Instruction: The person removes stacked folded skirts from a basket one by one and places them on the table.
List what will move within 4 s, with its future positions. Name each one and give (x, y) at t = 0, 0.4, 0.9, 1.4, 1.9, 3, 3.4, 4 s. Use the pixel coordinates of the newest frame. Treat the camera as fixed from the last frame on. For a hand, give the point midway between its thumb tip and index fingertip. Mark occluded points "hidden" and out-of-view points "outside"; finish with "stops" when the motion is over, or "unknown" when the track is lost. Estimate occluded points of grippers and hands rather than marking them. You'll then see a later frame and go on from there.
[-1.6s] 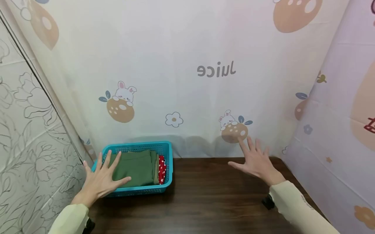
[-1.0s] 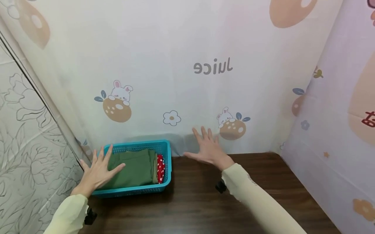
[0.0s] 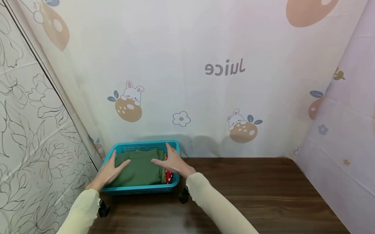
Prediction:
dark green folded skirt: (138, 168) (138, 168) (138, 167) (143, 168) (145, 167) (162, 159) (177, 159) (197, 156)
left hand: (125, 156) (125, 160) (126, 162) (136, 165) (144, 172) (157, 157) (172, 157) (191, 154)
right hand: (165, 151) (162, 161) (159, 165) (160, 163) (160, 168) (182, 153) (196, 152) (216, 151)

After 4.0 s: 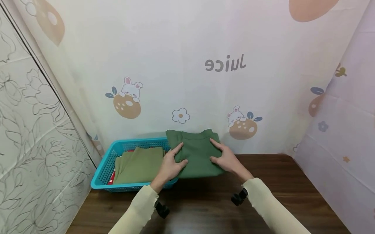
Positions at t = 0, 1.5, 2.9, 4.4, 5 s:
dark green folded skirt: (197, 154) (237, 167) (250, 172) (251, 174) (255, 175)
left hand: (190, 152) (230, 168) (244, 176) (239, 170) (218, 148)
right hand: (216, 148) (256, 163) (270, 169) (275, 169) (252, 146)

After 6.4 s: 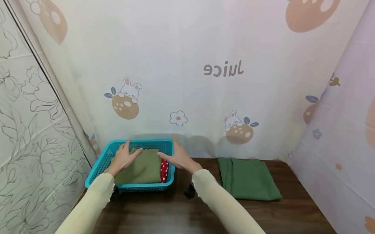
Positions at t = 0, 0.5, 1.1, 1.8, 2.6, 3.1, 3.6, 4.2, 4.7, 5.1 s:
olive green folded skirt: (141, 168) (141, 168) (134, 165) (133, 167) (135, 167) (138, 167) (141, 166) (140, 161) (151, 156) (168, 155)
left hand: (139, 143) (128, 151) (124, 159) (128, 160) (134, 165) (142, 164) (140, 166) (136, 157) (148, 154) (165, 153)
right hand: (171, 145) (159, 153) (155, 163) (153, 165) (154, 165) (151, 163) (154, 163) (154, 158) (167, 151) (185, 150)

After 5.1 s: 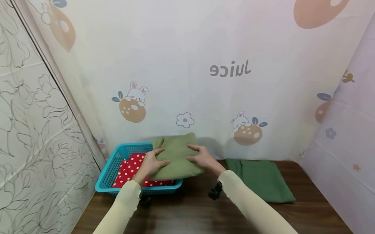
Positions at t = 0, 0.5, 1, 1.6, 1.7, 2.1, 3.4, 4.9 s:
olive green folded skirt: (176, 157) (199, 157) (216, 165) (210, 175) (209, 176) (213, 176) stops
left hand: (172, 155) (194, 151) (211, 159) (205, 170) (204, 172) (206, 174) (213, 159) (143, 153)
right hand: (192, 152) (215, 152) (230, 164) (224, 175) (223, 176) (227, 176) (228, 157) (174, 148)

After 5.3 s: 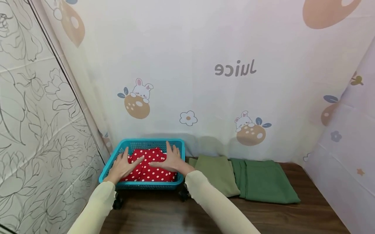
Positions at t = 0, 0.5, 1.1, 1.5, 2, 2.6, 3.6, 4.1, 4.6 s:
red skirt with white polka dots: (148, 166) (148, 166) (149, 165) (149, 165) (148, 165) (148, 166) (147, 164) (147, 158) (154, 157)
left hand: (139, 154) (138, 159) (139, 159) (137, 160) (139, 162) (143, 167) (140, 165) (141, 155) (148, 153)
right hand: (165, 153) (166, 161) (170, 165) (172, 164) (165, 166) (162, 167) (163, 166) (162, 155) (170, 153)

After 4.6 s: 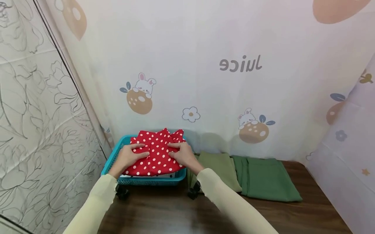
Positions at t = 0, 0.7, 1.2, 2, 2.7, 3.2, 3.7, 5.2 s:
red skirt with white polka dots: (156, 153) (172, 161) (187, 168) (231, 193) (265, 214) (277, 221) (278, 216) (271, 218)
left hand: (150, 149) (161, 152) (178, 163) (218, 184) (252, 214) (263, 230) (264, 224) (222, 177)
right hand: (172, 150) (193, 158) (209, 166) (257, 193) (294, 222) unknown

